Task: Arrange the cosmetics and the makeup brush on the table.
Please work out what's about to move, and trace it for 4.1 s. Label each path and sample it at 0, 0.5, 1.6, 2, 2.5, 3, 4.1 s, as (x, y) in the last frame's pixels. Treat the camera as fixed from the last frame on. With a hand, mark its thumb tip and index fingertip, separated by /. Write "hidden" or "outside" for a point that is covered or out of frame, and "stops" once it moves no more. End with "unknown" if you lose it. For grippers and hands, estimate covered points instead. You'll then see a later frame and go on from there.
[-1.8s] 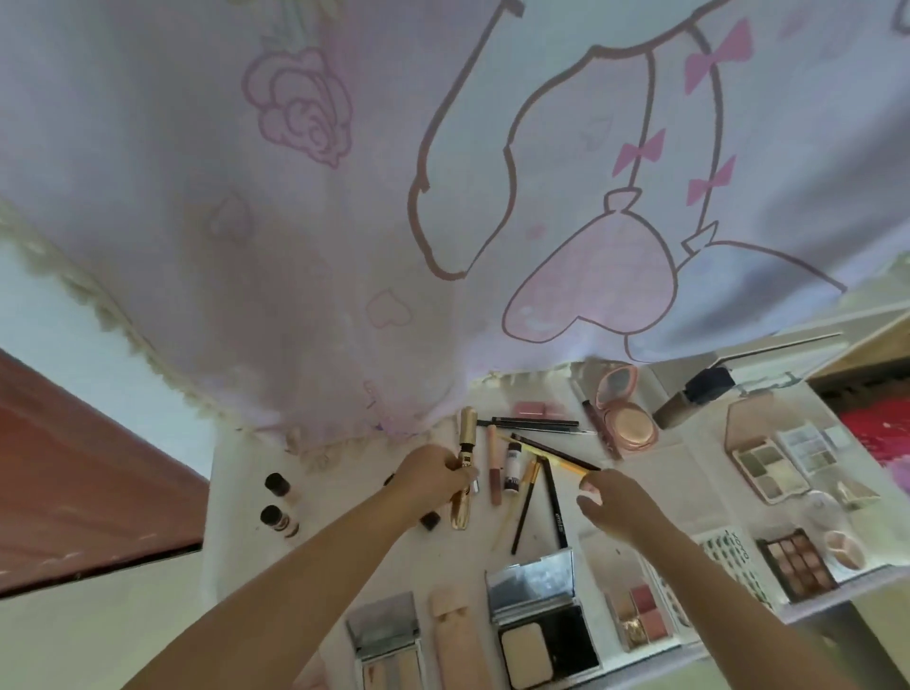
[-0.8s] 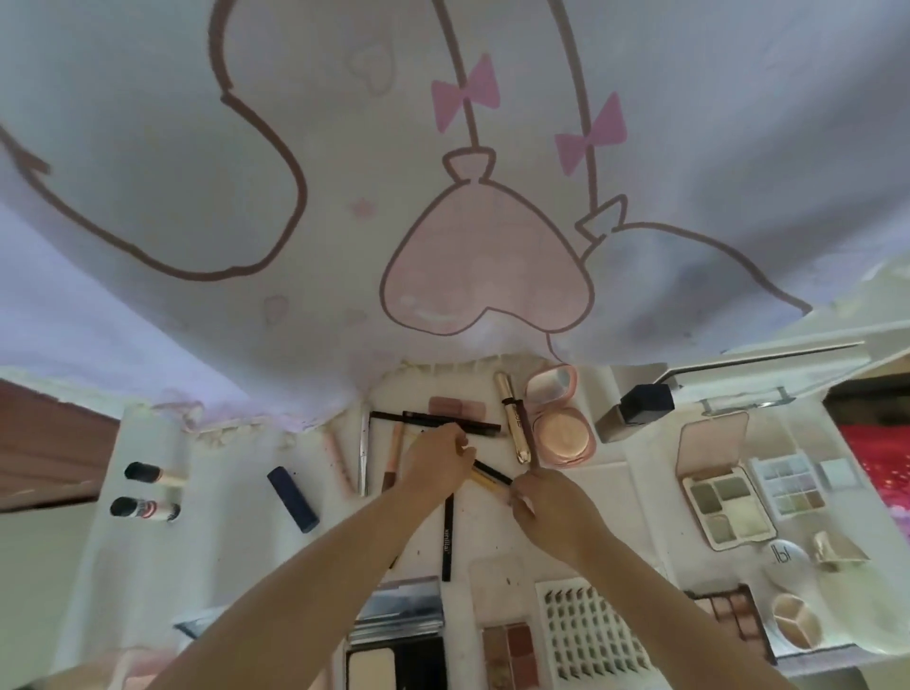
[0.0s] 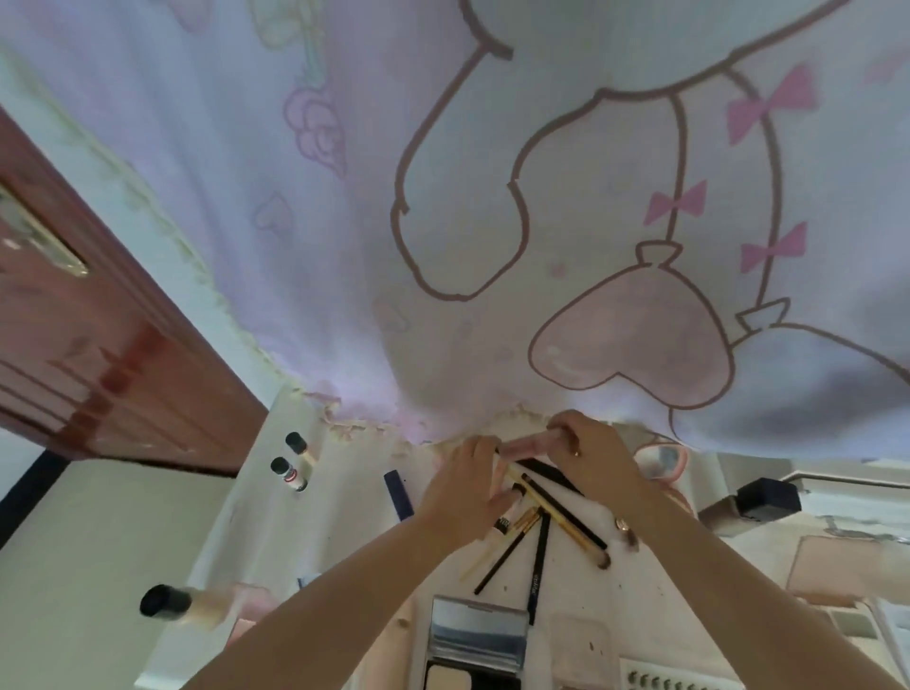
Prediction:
chunky pink lip gloss: (532, 445) (496, 316) (467, 323) (462, 320) (452, 326) (435, 348) (323, 457)
left hand: (513, 477)/(497, 430) (464, 260)/(466, 330) (456, 300)/(461, 334) (459, 328)/(440, 346) (451, 339)/(438, 334) (435, 366)/(427, 366) (330, 473)/(326, 467)
right hand: (550, 433)/(547, 436) (540, 259)/(530, 332) (479, 298)/(469, 318) (481, 287)/(473, 326) (471, 295)/(474, 340) (457, 324)/(452, 344) (354, 411)/(355, 443)

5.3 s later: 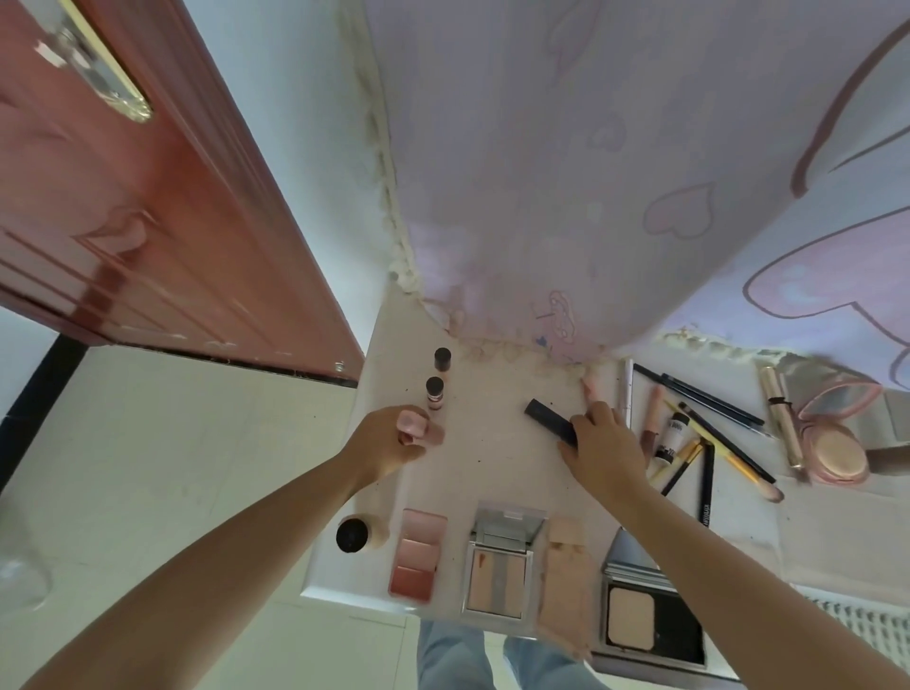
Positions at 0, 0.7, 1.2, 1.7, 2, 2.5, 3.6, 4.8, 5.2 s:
navy rectangular lipstick: (552, 423) (558, 441) (555, 442) (552, 436) (542, 441) (514, 400) (525, 390) (496, 376) (497, 374)
slim pale pink tube: (591, 391) (591, 391) (591, 391) (591, 391) (591, 391) (591, 391) (591, 391) hidden (611, 417)
left hand: (419, 447)/(431, 437) (434, 437)/(435, 425) (429, 441)/(433, 430) (398, 472)/(400, 443) (472, 423)/(474, 365) (510, 390)/(513, 377) (523, 410)/(515, 396) (496, 390)/(483, 389) (562, 422)/(557, 413)
right hand: (558, 430)/(569, 414) (564, 449)/(570, 444) (560, 449)/(562, 442) (554, 442)/(550, 431) (546, 442)/(541, 433) (699, 397)/(697, 395) (608, 435)/(596, 397) (587, 411)/(587, 373) (623, 401)/(614, 386)

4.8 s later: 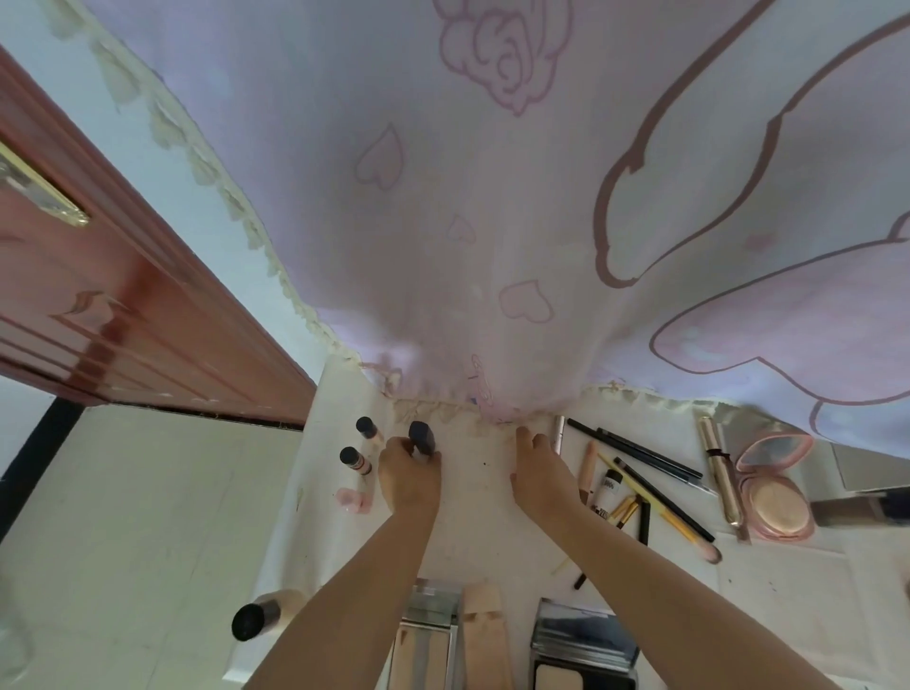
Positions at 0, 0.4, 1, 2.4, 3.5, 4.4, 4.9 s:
slim pale pink tube: hidden (535, 481) (553, 529) (426, 509) (420, 484) stops
silver makeup pen: (559, 435) (559, 435) (559, 435) (559, 435) (559, 435) (554, 457) (550, 467)
left hand: (427, 453)/(415, 452) (484, 486)/(479, 477) (526, 539)/(500, 548) (418, 504)/(398, 500) (404, 463)/(401, 459) (398, 461)/(418, 441) (463, 488)/(471, 440)
right hand: (517, 471)/(519, 430) (537, 465)/(531, 449) (609, 510)/(613, 537) (501, 543)/(499, 513) (504, 583)/(497, 530) (535, 504)/(536, 492) (574, 487)/(562, 486)

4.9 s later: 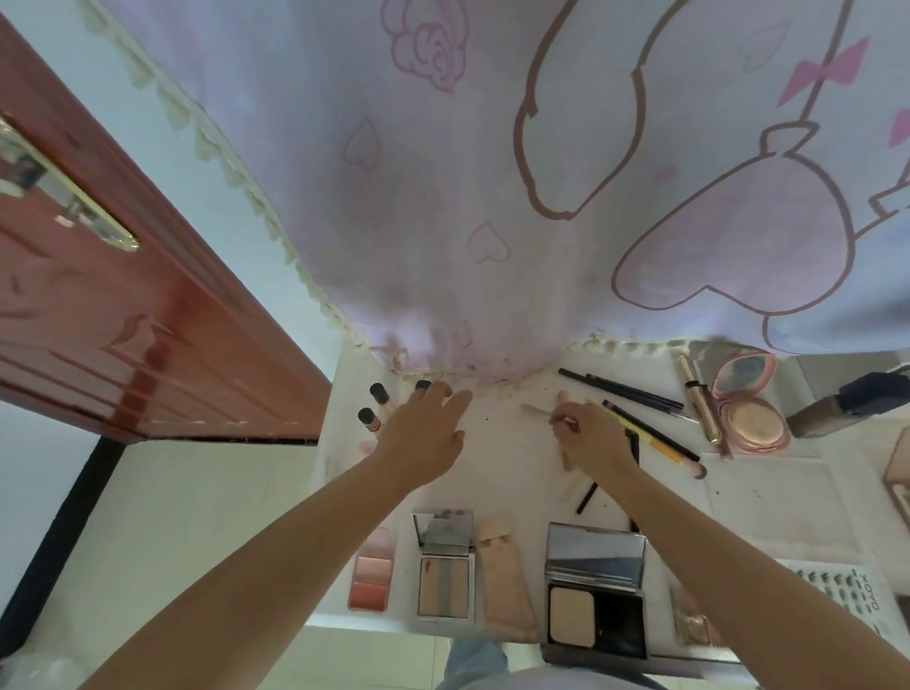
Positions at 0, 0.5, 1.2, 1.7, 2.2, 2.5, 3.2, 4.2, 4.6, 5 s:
silver makeup pen: (545, 414) (636, 431) (633, 431) (646, 463) (641, 458) (647, 461) (636, 406) (679, 402) stops
long black eyebrow pencil: (619, 391) (619, 391) (619, 391) (619, 391) (619, 391) (619, 391) (619, 391) (618, 392) (607, 387) (584, 375)
left hand: (462, 422)/(466, 385) (639, 436)/(611, 450) (629, 434)/(598, 457) (656, 461)/(619, 477) (652, 462)/(621, 474) (617, 472)/(629, 492) (663, 429)/(670, 435) (590, 373)/(592, 373) (572, 380)/(587, 372) (528, 415)/(534, 396)
right hand: (561, 418)/(552, 421) (672, 393)/(668, 415) (663, 402)/(665, 439) (678, 453)/(687, 470) (681, 461)/(681, 450) (687, 480)/(684, 410) (657, 457)/(660, 479) (698, 439)/(697, 453) (675, 429)/(676, 440) (602, 428)/(584, 415)

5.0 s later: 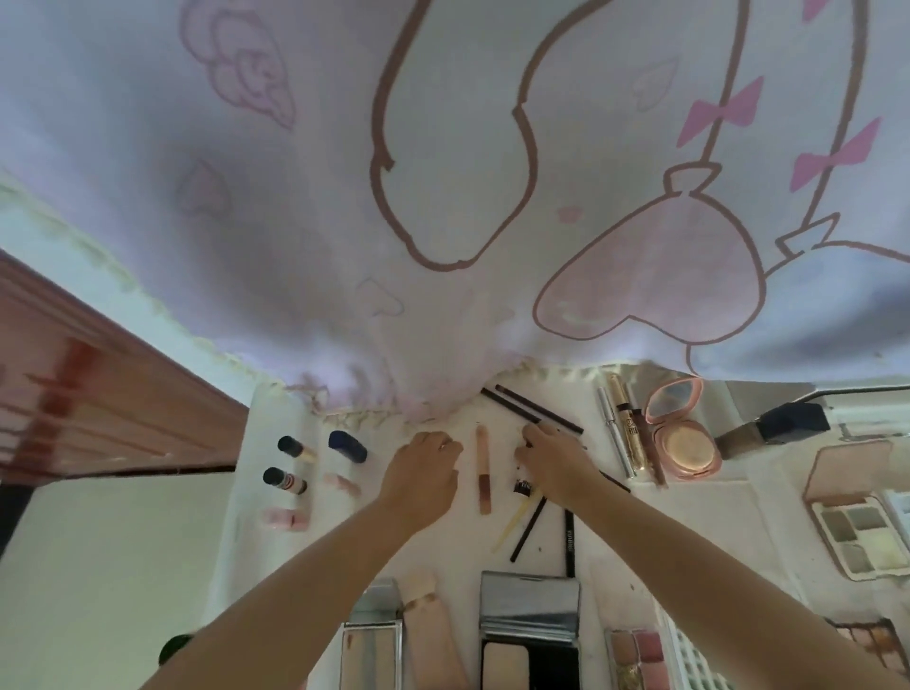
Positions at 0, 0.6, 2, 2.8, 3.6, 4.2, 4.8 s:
small white bottle with black cap: (523, 477) (489, 478) (430, 457) (444, 461) (431, 506) (364, 519) (337, 517)
left hand: (455, 460)/(462, 435) (451, 441)/(461, 482) (430, 446)/(433, 433) (446, 448)/(442, 434) (429, 496)/(424, 480) (377, 514)/(375, 500) (345, 514)/(338, 527)
right hand: (536, 464)/(518, 449) (503, 436)/(523, 520) (467, 440)/(464, 462) (471, 448)/(467, 463) (445, 472)/(456, 501) (474, 508)/(467, 480) (489, 507)/(484, 475)

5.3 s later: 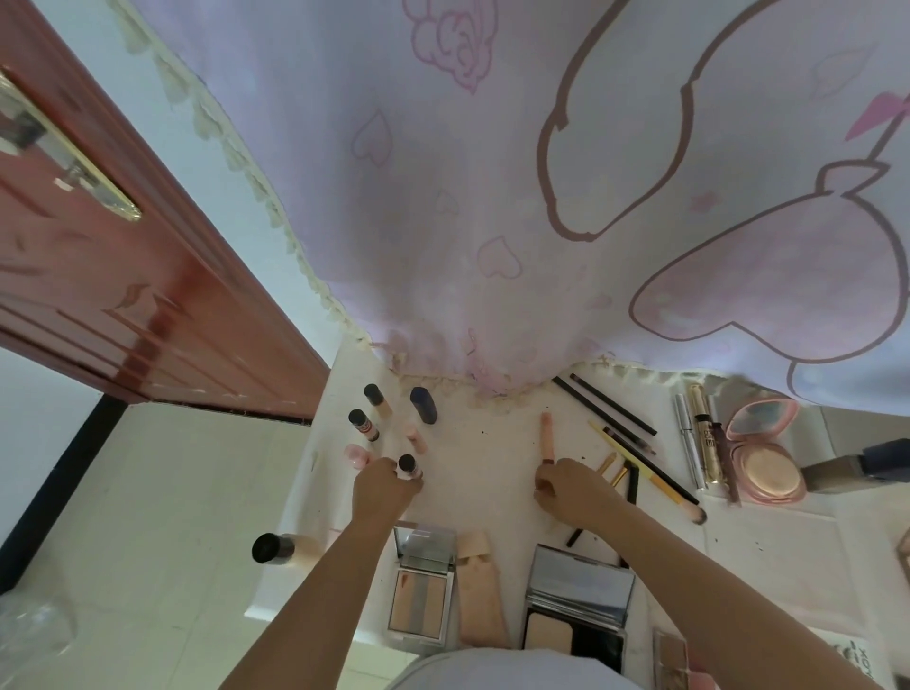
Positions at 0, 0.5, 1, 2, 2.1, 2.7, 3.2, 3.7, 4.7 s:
peach stick with brown end: (546, 448) (543, 446) (595, 463) (617, 514) (621, 524) (619, 551) (609, 545) (621, 538) (689, 458)
left hand: (416, 472)/(401, 476) (532, 478)/(510, 439) (587, 464)/(568, 455) (599, 511)/(590, 541) (603, 514)/(601, 549) (587, 527)/(586, 567) (577, 526)/(579, 560) (605, 534)/(602, 543) (575, 492)/(570, 484)
right hand: (532, 486)/(537, 486) (580, 416)/(574, 430) (628, 411)/(624, 434) (657, 494)/(654, 495) (649, 483)/(650, 508) (649, 524)/(644, 554) (664, 549)/(650, 518) (671, 532)/(668, 515) (686, 441)/(692, 451)

